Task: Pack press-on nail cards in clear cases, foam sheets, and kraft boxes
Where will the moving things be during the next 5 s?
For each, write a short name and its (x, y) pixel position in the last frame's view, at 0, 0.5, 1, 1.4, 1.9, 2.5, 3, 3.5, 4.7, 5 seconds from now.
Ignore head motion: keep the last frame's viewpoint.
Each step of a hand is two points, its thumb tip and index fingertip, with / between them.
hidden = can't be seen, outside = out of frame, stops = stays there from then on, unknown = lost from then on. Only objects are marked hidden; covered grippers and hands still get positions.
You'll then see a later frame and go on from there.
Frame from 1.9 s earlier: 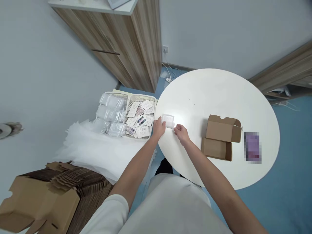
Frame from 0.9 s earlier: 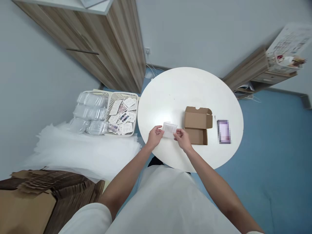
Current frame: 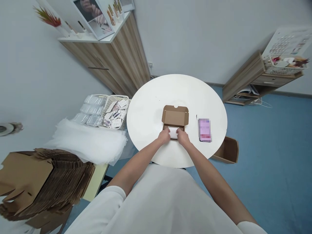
brown kraft mailer box: (175, 125) (175, 125) (175, 125) (173, 127) (172, 125) (171, 133) (171, 136) (171, 136) (171, 130) (171, 131)
left hand: (168, 136)/(169, 132) (167, 139)/(169, 134) (158, 123)/(156, 119) (163, 117)/(164, 116) (163, 119)/(164, 114) (158, 131)/(164, 128) (161, 137)/(158, 131) (159, 139)/(161, 134) (160, 132)/(162, 125) (158, 133)/(162, 126)
right hand: (179, 136)/(176, 133) (177, 138)/(174, 135) (188, 127)/(191, 123) (186, 120)/(185, 120) (184, 123)/(185, 118) (185, 139)/(181, 131) (180, 141)/(184, 137) (179, 145)/(182, 139) (183, 128)/(182, 133) (182, 128)/(181, 127)

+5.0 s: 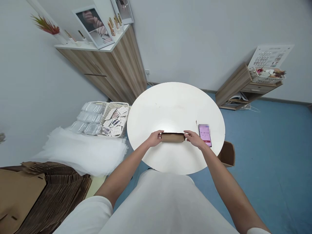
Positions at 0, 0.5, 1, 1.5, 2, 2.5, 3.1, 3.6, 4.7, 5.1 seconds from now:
brown kraft mailer box: (173, 137) (173, 138) (173, 138) (173, 140) (176, 143) (176, 146) (179, 146) (242, 163) hidden hidden
left hand: (161, 140)/(165, 133) (162, 141)/(165, 134) (163, 137)/(162, 138) (163, 139)/(164, 141) (166, 145)/(165, 142) (167, 148)/(164, 144) (171, 149)/(169, 141) (236, 163)/(231, 150) (225, 152)/(220, 140) (153, 168)/(151, 159)
right hand: (185, 135)/(183, 133) (185, 138)/(183, 134) (184, 138)/(183, 136) (183, 140)/(183, 138) (186, 145)/(187, 143) (185, 147)/(186, 143) (191, 153)/(192, 146) (252, 174)/(254, 169) (246, 154)/(241, 148) (172, 155)/(171, 152)

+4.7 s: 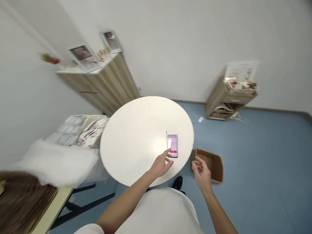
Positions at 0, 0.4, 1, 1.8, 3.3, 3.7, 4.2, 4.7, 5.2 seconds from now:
card of dark press-on nails: (93, 136) (93, 136) (93, 136) (93, 135) (104, 146) (126, 159) (130, 156) (126, 157) (126, 157)
left hand: (174, 163)/(173, 151) (103, 178)/(107, 170) (80, 170)/(84, 165) (90, 138)/(93, 138) (100, 146)/(101, 149) (119, 157)/(122, 158) (124, 157)/(126, 158) (123, 152)/(125, 155) (120, 157)/(123, 158)
right hand: (196, 166)/(197, 159) (123, 165)/(127, 162) (98, 156)/(99, 156) (96, 136)/(97, 134) (103, 151)/(111, 143) (128, 159)/(129, 160) (133, 157)/(136, 155) (131, 154)/(133, 151) (129, 156)/(134, 154)

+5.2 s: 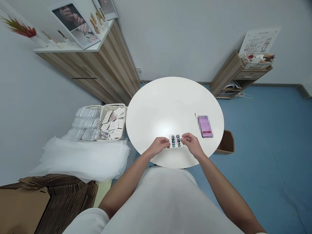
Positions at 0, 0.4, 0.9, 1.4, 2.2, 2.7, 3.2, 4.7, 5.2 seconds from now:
card of dark press-on nails: (175, 141) (177, 142) (175, 139) (174, 141) (144, 133) (137, 129) (138, 129) (137, 127) (137, 127)
left hand: (171, 142)/(171, 143) (170, 140)/(170, 144) (169, 141)/(169, 142) (171, 150)/(169, 133) (141, 140)/(141, 129) (135, 135)/(135, 126) (135, 134)/(135, 126) (136, 138)/(133, 128) (136, 139)/(136, 132)
right hand: (181, 139)/(182, 138) (182, 140)/(181, 134) (179, 147)/(180, 132) (180, 149)/(178, 133) (150, 139)/(149, 128) (140, 133)/(141, 126) (142, 133)/(142, 126) (140, 133)/(144, 126) (151, 137)/(153, 134)

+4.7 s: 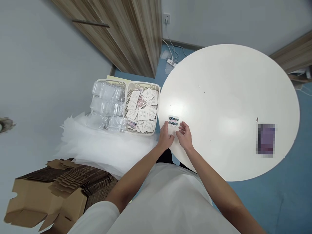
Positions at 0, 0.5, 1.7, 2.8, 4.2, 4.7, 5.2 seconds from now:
clear hinged plastic case: (117, 124) (117, 124) (117, 124) (118, 125) (226, 205) (268, 198) (257, 182)
left hand: (171, 136)/(168, 122) (174, 140)/(173, 129) (123, 176)/(122, 168) (116, 131)/(113, 125) (222, 221)/(215, 198) (263, 202)/(249, 187) (250, 183)/(239, 173)
right hand: (178, 132)/(182, 122) (196, 143)/(196, 137) (140, 162)/(141, 153) (121, 126)/(127, 119) (241, 224)/(238, 207) (289, 205)/(277, 188) (256, 202)/(261, 186)

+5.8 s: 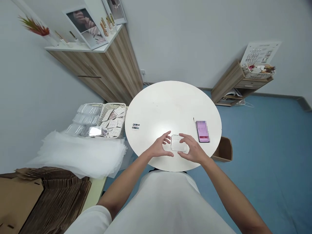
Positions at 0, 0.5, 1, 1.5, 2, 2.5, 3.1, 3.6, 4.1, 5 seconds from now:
clear hinged plastic case: (178, 143) (181, 142) (178, 142) (181, 143) (181, 143) (181, 138) (179, 140) (176, 136) (173, 136) (173, 135)
left hand: (173, 155)/(172, 133) (180, 154)/(178, 132) (179, 154)/(176, 132) (182, 153)/(179, 133) (182, 153)/(180, 133) (174, 142)/(174, 137) (174, 148)/(173, 145) (172, 145)/(169, 139) (169, 143)/(169, 140) (169, 145)/(168, 140)
right hand: (180, 153)/(179, 144) (183, 152)/(181, 142) (182, 152)/(179, 140) (184, 152)/(181, 141) (183, 150)/(181, 140) (183, 147)/(181, 136) (187, 126)/(181, 133) (183, 143)/(183, 139) (180, 142)/(179, 138) (179, 143)/(178, 137)

